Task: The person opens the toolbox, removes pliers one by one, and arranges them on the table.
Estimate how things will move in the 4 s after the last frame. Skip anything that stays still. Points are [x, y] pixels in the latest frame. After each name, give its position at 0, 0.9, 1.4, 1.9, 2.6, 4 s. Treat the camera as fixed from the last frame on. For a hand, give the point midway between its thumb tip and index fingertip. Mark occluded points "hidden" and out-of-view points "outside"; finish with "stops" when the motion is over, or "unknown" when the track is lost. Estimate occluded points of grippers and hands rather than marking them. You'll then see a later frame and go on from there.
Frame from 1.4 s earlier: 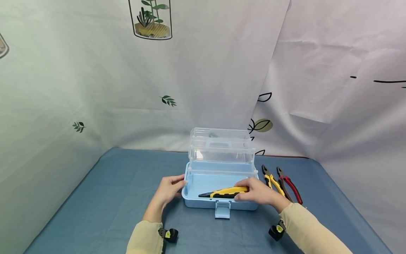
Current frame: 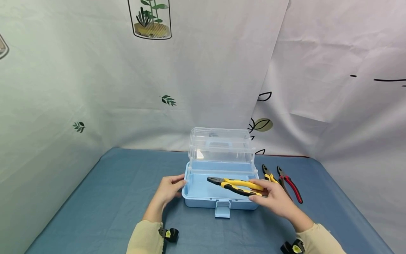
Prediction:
yellow and black long-nose pliers: [237, 186] [250, 181] [259, 178] [268, 176] [280, 175] [298, 176]
right hand: [247, 192] [263, 189] [272, 187] [281, 185] [292, 184] [309, 185]

